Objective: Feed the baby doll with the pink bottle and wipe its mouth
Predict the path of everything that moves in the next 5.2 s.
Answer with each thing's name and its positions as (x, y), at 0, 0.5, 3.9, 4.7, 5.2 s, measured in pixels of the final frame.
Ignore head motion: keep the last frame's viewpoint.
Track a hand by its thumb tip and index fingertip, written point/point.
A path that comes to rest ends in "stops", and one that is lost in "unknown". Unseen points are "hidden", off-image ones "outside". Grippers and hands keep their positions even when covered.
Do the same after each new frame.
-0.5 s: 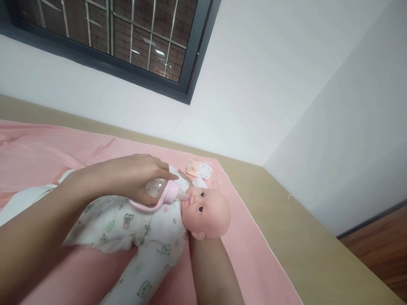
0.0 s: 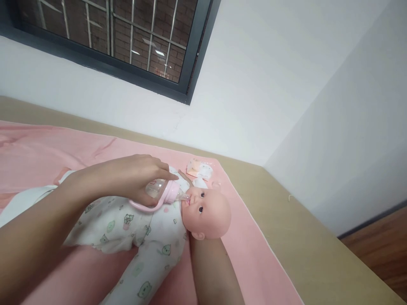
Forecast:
baby doll in white printed pajamas: hidden (144, 215) (161, 222) (151, 218) (151, 218)
pink baby bottle: hidden (154, 167) (132, 155) stops
white wipe: (200, 183) (200, 183) (200, 183) (199, 184) (202, 175)

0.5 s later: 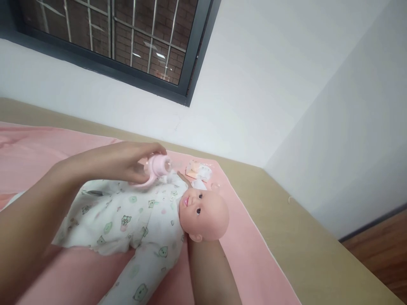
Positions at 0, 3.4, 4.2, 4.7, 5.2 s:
baby doll in white printed pajamas: (141, 216) (159, 224) (149, 220) stops
pink baby bottle: (151, 168) (131, 156) stops
white wipe: (199, 185) (199, 185) (198, 186) (201, 177) (184, 180)
left hand: (145, 176)/(162, 160) (217, 201)/(208, 210) (203, 175)/(204, 173) (193, 173)/(192, 163) (188, 178)/(188, 173)
right hand: (193, 211)/(190, 211) (222, 170)/(214, 169) (205, 186)/(204, 185) (212, 174)/(207, 176) (196, 179)/(188, 178)

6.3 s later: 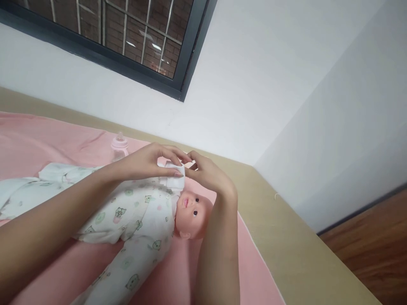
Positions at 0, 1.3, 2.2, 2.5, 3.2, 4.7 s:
white wipe: (173, 175) (177, 202) (181, 193) (182, 192) (186, 200) (179, 200)
left hand: (184, 174)/(184, 174) (181, 201)/(182, 200) (180, 193)/(186, 195) (182, 191)/(187, 194) (183, 196)/(189, 199) (178, 199)/(183, 200)
right hand: (179, 170)/(181, 166) (197, 179)/(193, 178) stops

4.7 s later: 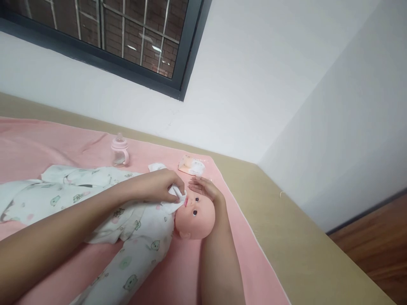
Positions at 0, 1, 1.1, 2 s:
white wipe: (176, 199) (181, 194) (181, 196) (179, 179)
left hand: (177, 198)/(182, 199) (180, 190)/(188, 195) (180, 193)/(189, 198) (179, 183)/(185, 186)
right hand: (195, 178)/(193, 179) (194, 178)/(192, 179) (194, 178)/(192, 179) (200, 167)/(197, 166)

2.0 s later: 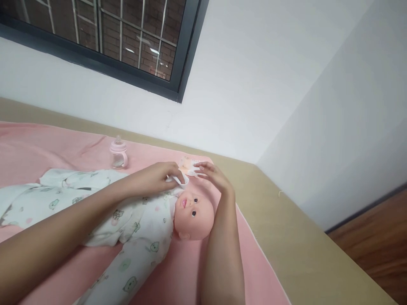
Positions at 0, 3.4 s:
pink baby bottle: (118, 152) (121, 145)
white wipe: (179, 180) (189, 184)
left hand: (178, 185)/(184, 188) (129, 147)/(124, 133)

